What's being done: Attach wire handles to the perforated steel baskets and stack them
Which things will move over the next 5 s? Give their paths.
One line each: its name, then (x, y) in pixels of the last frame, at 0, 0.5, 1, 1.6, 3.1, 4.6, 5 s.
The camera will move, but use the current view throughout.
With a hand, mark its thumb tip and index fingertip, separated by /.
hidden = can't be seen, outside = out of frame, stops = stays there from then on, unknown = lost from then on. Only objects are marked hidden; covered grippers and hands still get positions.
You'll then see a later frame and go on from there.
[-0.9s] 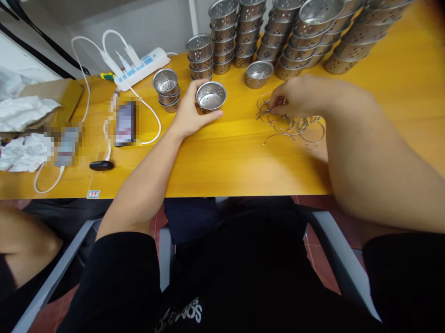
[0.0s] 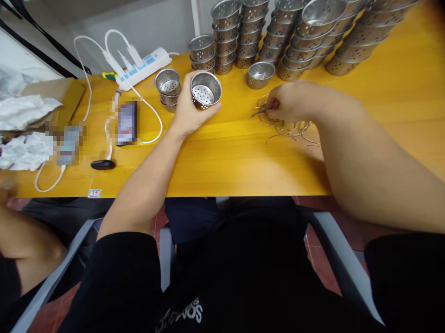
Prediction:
perforated steel basket: (206, 91) (205, 92) (205, 92) (214, 97) (229, 106) (220, 101) (219, 99)
curved wire handle: (261, 111) (264, 108) (269, 100) (248, 91) (233, 100) (225, 101) (224, 101)
left hand: (224, 101)/(206, 72) (221, 99)/(208, 79) (214, 107)/(205, 80) (224, 116)/(213, 86) (241, 127)/(230, 95) (229, 123)/(223, 90) (228, 120)/(221, 85)
right hand: (270, 114)/(271, 115) (273, 109)/(269, 112) (271, 104)/(266, 103) (234, 95)/(240, 94) (219, 99)/(228, 98) (226, 96)/(231, 91) (226, 107)/(228, 103)

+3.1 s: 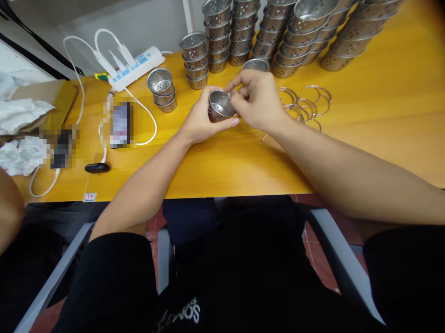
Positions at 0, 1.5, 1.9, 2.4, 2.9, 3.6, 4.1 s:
perforated steel basket: (222, 105) (213, 101) (212, 99) (213, 99) (211, 97) (146, 67) (154, 74)
curved wire handle: (225, 100) (218, 101) (216, 101) (216, 103) (213, 103) hidden hidden
left hand: (235, 127)/(223, 95) (223, 123)/(215, 89) (221, 120)/(213, 84) (224, 120)/(215, 85) (217, 121)/(210, 82) (184, 74)/(163, 56) (153, 67)/(143, 66)
right hand: (210, 99)/(220, 98) (217, 96)/(222, 90) (217, 107)/(220, 103) (218, 120)/(211, 109) (217, 109)/(215, 92) (221, 98)/(227, 87) (221, 101)/(226, 97)

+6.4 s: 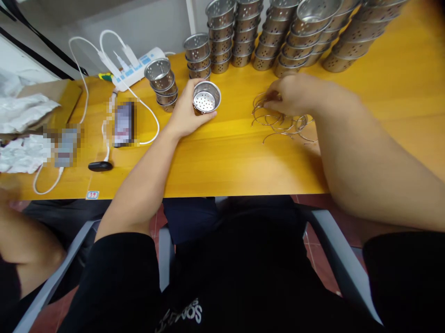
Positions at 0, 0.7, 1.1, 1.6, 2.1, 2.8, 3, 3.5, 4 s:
perforated steel basket: (206, 97) (205, 98) (205, 98) (205, 102) (206, 99) (208, 97) (210, 98) (222, 104) (224, 106)
curved wire handle: (259, 104) (256, 98) (258, 96) (252, 103) (248, 95) (238, 85) (234, 86) (226, 100) (227, 102)
left hand: (209, 117)/(204, 82) (212, 117)/(205, 84) (217, 117)/(207, 85) (214, 122)/(205, 90) (218, 118)/(209, 83) (224, 111)/(209, 85) (223, 113)/(207, 85) (233, 125)/(221, 93) (237, 125)/(225, 95)
right hand: (263, 105)/(264, 104) (268, 95)/(259, 98) (268, 94)/(258, 98) (263, 101)/(256, 105) (245, 98)/(242, 99) (231, 92)/(235, 88) (225, 87)/(236, 91) (217, 98)/(230, 97) (216, 102)/(229, 97)

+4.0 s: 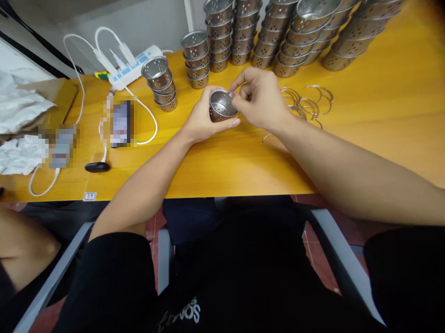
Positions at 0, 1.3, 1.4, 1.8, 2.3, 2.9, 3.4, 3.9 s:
perforated steel basket: (222, 105) (219, 106) (219, 105) (215, 99) (215, 97) (213, 94) (135, 47) (143, 56)
left hand: (236, 125)/(224, 94) (229, 119)/(223, 98) (229, 120)/(222, 97) (223, 120)/(215, 84) (225, 114)/(218, 80) (224, 115)/(214, 76) (204, 90)/(183, 68) (148, 79)/(115, 48)
right hand: (214, 102)/(228, 96) (216, 115)/(230, 105) (214, 113)/(228, 105) (218, 103)/(226, 100) (220, 111)/(214, 105) (221, 103)/(221, 86) (226, 95)/(230, 87) (221, 103)/(231, 102)

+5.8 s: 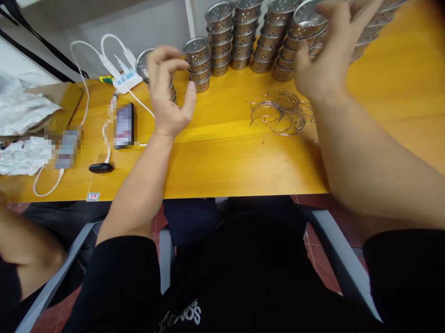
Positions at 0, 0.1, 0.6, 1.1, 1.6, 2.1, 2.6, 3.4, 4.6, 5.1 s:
perforated steel basket: (311, 19) (312, 20) (322, 18) (263, 68) (218, 105) (211, 101) (210, 100) (207, 97) (217, 105) (225, 108)
curved wire handle: hidden hidden hidden hidden hidden (263, 103) (262, 105) (272, 80) (245, 94) (237, 108)
left hand: (187, 101)/(186, 74) (214, 98)/(207, 98) (213, 102)/(209, 104) (215, 106)/(211, 102) (223, 126)/(219, 91) (216, 121)/(210, 89) (216, 120)/(210, 87) (222, 112)/(206, 83) (228, 121)/(217, 95) (233, 126)/(224, 97)
right hand: (258, 55)/(273, 42) (279, 59)/(290, 40) (284, 64)/(296, 40) unknown

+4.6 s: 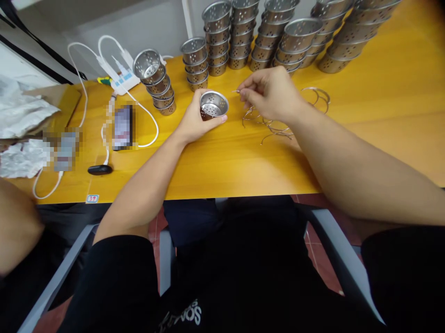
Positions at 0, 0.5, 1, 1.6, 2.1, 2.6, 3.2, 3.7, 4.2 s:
perforated steel basket: (213, 106) (221, 109) (221, 109) (223, 109) (219, 110) (219, 110) (212, 105) stops
curved wire handle: (241, 94) (234, 109) (232, 104) (227, 107) (218, 113) (219, 113) (216, 106) (215, 109) hidden
left hand: (225, 122)/(214, 96) (231, 127)/(221, 98) (231, 130)/(221, 97) (235, 128)/(223, 98) (228, 133)/(222, 101) (229, 128)/(221, 102) (224, 125)/(214, 94) stops
right hand: (224, 98)/(237, 99) (214, 106)/(222, 102) (218, 104)/(227, 103) (215, 101)/(223, 100) (219, 116)/(229, 112) (218, 116)/(230, 112) (219, 107)/(224, 107) (217, 125)/(213, 117) (218, 118)/(218, 108)

